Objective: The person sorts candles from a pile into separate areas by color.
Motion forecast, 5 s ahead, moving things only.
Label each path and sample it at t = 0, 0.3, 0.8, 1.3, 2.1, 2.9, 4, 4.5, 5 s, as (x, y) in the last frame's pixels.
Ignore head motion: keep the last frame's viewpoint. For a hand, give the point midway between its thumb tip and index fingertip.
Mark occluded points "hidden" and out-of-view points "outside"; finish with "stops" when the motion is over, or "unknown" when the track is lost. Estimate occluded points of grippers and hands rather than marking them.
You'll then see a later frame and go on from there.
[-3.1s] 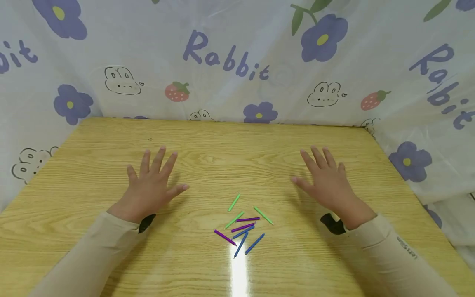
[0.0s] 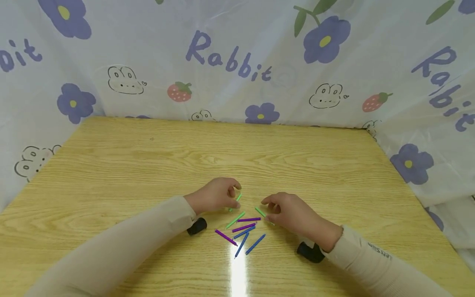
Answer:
green candle: (237, 200) (237, 200) (237, 201) (238, 201) (238, 201) (231, 180) (237, 150) stops
left hand: (234, 197) (232, 199) (232, 201) (231, 202) (232, 203) (226, 179) (231, 151) (231, 147) (230, 147)

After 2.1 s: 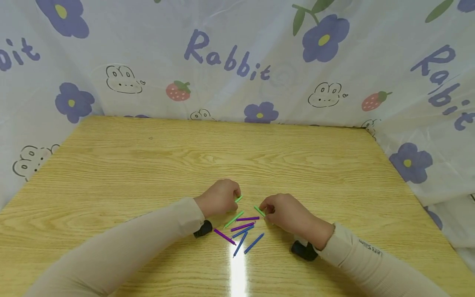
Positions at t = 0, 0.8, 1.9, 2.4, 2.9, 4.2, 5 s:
green candle: (237, 200) (230, 179) (236, 149) (235, 148) (235, 148) (235, 151) (236, 152)
left hand: (231, 202) (224, 178) (230, 151) (230, 146) (229, 147) (229, 151) (229, 152)

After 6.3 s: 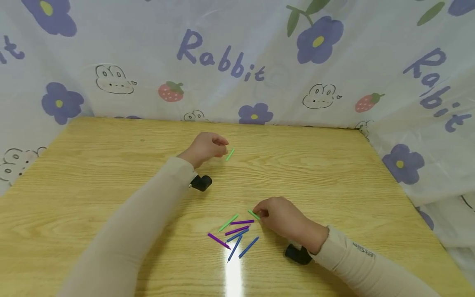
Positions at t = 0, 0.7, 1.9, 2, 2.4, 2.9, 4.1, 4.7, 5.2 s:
green candle: (256, 217) (256, 217) (256, 217) (256, 217) (256, 217) (256, 216) (256, 213) (252, 192) (247, 179)
left hand: (222, 148) (221, 163) (228, 210) (227, 211) (225, 217) (223, 221) stops
right hand: (252, 216) (251, 215) (251, 216) (251, 216) (251, 215) (251, 216) (251, 210) (247, 190) (241, 178)

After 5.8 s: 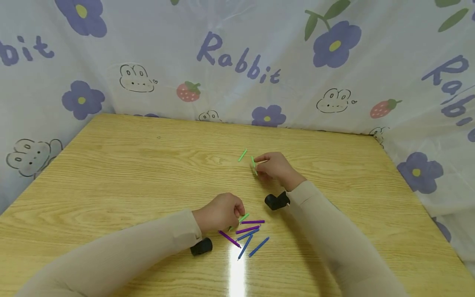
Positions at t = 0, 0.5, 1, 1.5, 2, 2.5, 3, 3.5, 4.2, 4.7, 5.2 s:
green candle: (255, 166) (252, 160) (250, 157) (249, 156) stops
right hand: (248, 164) (246, 158) (244, 155) (244, 155) (245, 157) (246, 158) (245, 158) (244, 158) (242, 147) (236, 149) (237, 158)

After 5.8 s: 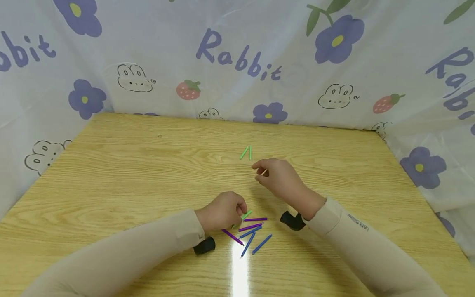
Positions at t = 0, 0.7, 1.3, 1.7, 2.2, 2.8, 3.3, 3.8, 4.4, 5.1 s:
green candle: (243, 218) (243, 218) (243, 218) (244, 217) (244, 217) (244, 216) (242, 203) (237, 185) (232, 163) (231, 150)
left hand: (234, 218) (234, 218) (235, 218) (236, 219) (235, 218) (235, 217) (235, 204) (231, 183) (226, 161) (225, 148)
right hand: (248, 173) (250, 194) (253, 221) (255, 235) (256, 239) stops

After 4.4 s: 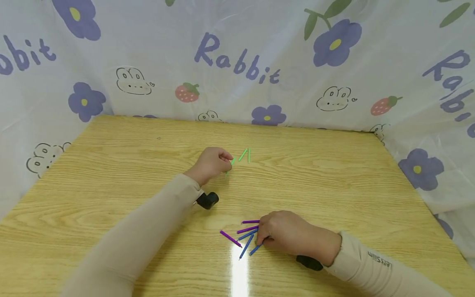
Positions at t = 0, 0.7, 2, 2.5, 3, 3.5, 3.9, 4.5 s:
green candle: (230, 166) (229, 153) (236, 153) (236, 153) (237, 153) (237, 154) (236, 155) hidden
left hand: (224, 163) (224, 150) (230, 151) (231, 151) (231, 152) (231, 152) (230, 144) (235, 156)

